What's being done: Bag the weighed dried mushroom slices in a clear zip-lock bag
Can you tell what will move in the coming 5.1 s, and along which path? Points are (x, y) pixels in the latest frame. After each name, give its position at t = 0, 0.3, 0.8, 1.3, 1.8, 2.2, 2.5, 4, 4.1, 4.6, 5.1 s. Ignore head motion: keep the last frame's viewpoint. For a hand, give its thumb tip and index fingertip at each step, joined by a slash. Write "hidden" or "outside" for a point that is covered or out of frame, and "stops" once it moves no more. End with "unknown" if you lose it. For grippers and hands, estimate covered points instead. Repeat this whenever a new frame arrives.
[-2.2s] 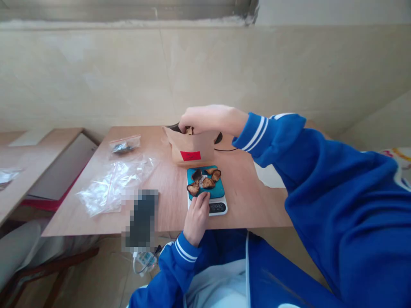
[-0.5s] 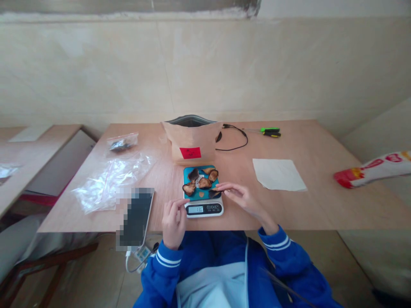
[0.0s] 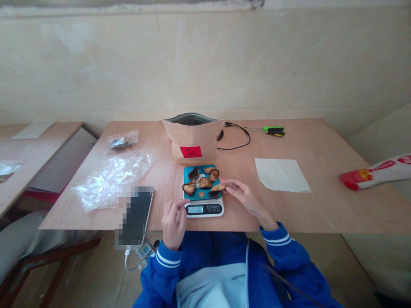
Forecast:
left hand: (182, 206)/(188, 203) (182, 206)/(188, 203) (181, 208)/(187, 205) (180, 210)/(186, 206) (196, 200)/(200, 195) (224, 198)/(226, 206) (216, 183)/(218, 205) (170, 208)/(174, 203) (161, 219)/(165, 215) (185, 229)/(189, 228) (180, 224)/(185, 223)
right hand: (226, 188)/(220, 184) (220, 191)/(219, 184) (232, 194)/(227, 187) (229, 194)/(225, 184) (229, 194)/(223, 191) (225, 189)/(223, 193) (219, 177)/(222, 188) (266, 204)/(259, 204) (260, 213)/(254, 213) (253, 208)/(247, 208) (250, 207)/(244, 207)

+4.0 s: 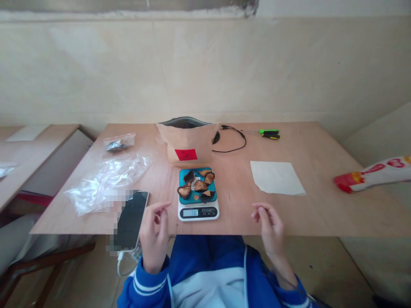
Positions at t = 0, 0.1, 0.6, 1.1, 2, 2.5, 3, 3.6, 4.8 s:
clear zip-lock bag: hidden hidden hidden hidden (102, 182) (108, 173) (118, 182) (183, 192) (198, 180)
left hand: (164, 211)/(168, 206) (155, 222)/(159, 218) (179, 232)/(183, 231) (174, 228)/(180, 227) (117, 178)/(103, 181) (105, 176)/(93, 177) (108, 178)/(98, 173) (196, 216)/(195, 215) (179, 167)/(171, 148)
right hand: (260, 207)/(254, 207) (255, 216)/(249, 216) (248, 211)/(243, 211) (245, 210)/(240, 210) (244, 210)/(239, 210) (242, 209)/(235, 207) (229, 216)/(220, 215) (202, 219)/(190, 207) (205, 171)/(196, 172)

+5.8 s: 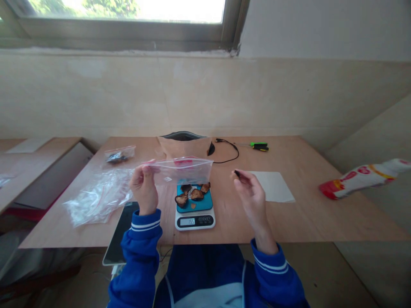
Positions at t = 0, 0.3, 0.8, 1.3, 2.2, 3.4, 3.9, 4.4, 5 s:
clear zip-lock bag: (183, 173) (189, 177) (189, 177) (183, 172) (180, 173) (190, 191) (197, 193) (194, 186) (176, 168)
long tan mushroom slice with dark tip: (237, 174) (210, 155) (200, 184) hidden hidden hidden hidden hidden hidden
dark mushroom slice: (186, 188) (186, 188) (186, 188) (186, 188) (186, 188) (192, 179) (198, 177) (198, 188) (180, 175)
left hand: (147, 166)/(155, 167) (156, 167)/(163, 168) (157, 167)/(163, 167) (147, 167)/(154, 167) (145, 166)/(151, 164) (165, 170)/(171, 166) (196, 184)/(194, 170) (180, 171)/(180, 171) (140, 161)/(144, 162)
right hand: (233, 180)/(234, 172) (215, 157)/(214, 139) (224, 155)/(213, 147) (191, 210)/(187, 197) (205, 200)/(199, 197) (190, 179)/(187, 174) (192, 181)/(191, 171) (194, 166)/(195, 178) (202, 193)/(197, 185)

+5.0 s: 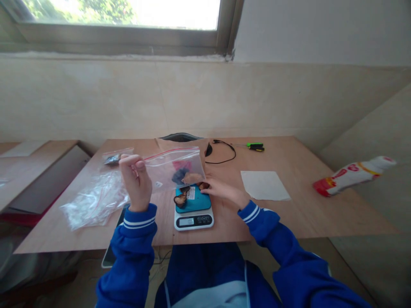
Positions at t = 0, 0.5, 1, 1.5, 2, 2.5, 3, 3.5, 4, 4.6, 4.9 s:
clear zip-lock bag: (175, 169) (184, 175) (192, 184) (175, 173) (168, 174) (183, 181) (190, 182) (193, 186) (194, 189) (202, 186) (200, 188)
dark mushroom slice: (179, 175) (186, 182) hidden hidden hidden hidden hidden hidden hidden hidden hidden
dark-rimmed mushroom slice: (204, 186) (224, 159) (193, 175) hidden hidden hidden hidden hidden hidden hidden hidden
curled dark-rimmed mushroom slice: (180, 200) (180, 200) (180, 200) (180, 200) (184, 197) (222, 151) (185, 172) hidden hidden hidden hidden
left hand: (140, 162)/(144, 163) (169, 171)/(170, 170) (182, 181)/(181, 178) (149, 180)/(151, 176) (141, 180)/(143, 177) (170, 180)/(171, 179) (178, 180)/(180, 179) (167, 182)/(171, 179) (162, 180)/(164, 170) (175, 175)/(176, 176) (171, 175)/(171, 178)
right hand: (200, 193)/(196, 186) (216, 162)/(218, 157) (187, 177)/(180, 169) (216, 164)/(211, 165) (179, 201)/(179, 193) (214, 152)/(225, 143) (204, 155)/(188, 160) (210, 178)/(206, 178) (222, 177)/(218, 176) (231, 173)/(220, 175) (230, 176)/(220, 180)

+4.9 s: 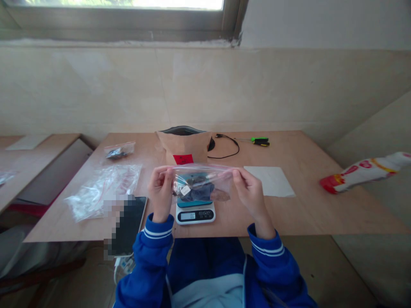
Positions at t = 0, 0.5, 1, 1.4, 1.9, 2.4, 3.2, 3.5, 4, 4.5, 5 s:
clear zip-lock bag: (202, 183) (203, 180) (199, 181) (201, 180) (199, 188) (200, 190) (198, 187) (199, 188) (198, 187) (197, 188) (195, 191)
left hand: (172, 170)/(172, 173) (171, 169)/(174, 174) (170, 169)/(170, 175) (175, 172)/(178, 176) (191, 179)/(191, 179) (194, 183)/(194, 181) (194, 180)/(195, 179) (196, 181)/(197, 179) (195, 179)/(193, 177) (199, 182)/(197, 181) (183, 180)/(180, 177)
right hand: (233, 171)/(222, 175) (234, 169)/(226, 167) (229, 175)/(227, 176) (228, 173)/(225, 173) (205, 180)/(206, 180) (202, 178)/(203, 180) (201, 178)/(202, 179) (202, 177)/(202, 178) (200, 178)/(199, 179) (208, 175)/(200, 180) (210, 176)/(208, 185)

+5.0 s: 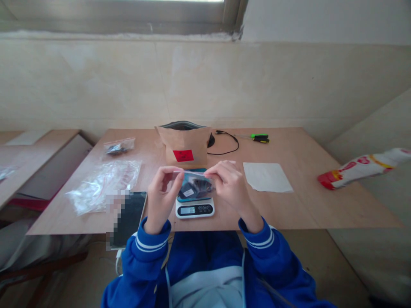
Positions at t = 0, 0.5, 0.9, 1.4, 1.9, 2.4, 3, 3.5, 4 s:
left hand: (183, 174)/(180, 171) (188, 173)/(190, 175) (182, 172)/(184, 174) (195, 174)/(196, 170) (198, 173)/(196, 176) (201, 173)/(200, 173) stops
right hand: (210, 171)/(208, 179) (209, 172)/(212, 172) (218, 168)/(215, 169) (206, 171)/(202, 161) (202, 176)/(201, 172) (210, 171)/(207, 169) (217, 169)/(215, 170) (208, 172)/(206, 172) (209, 172)/(208, 173)

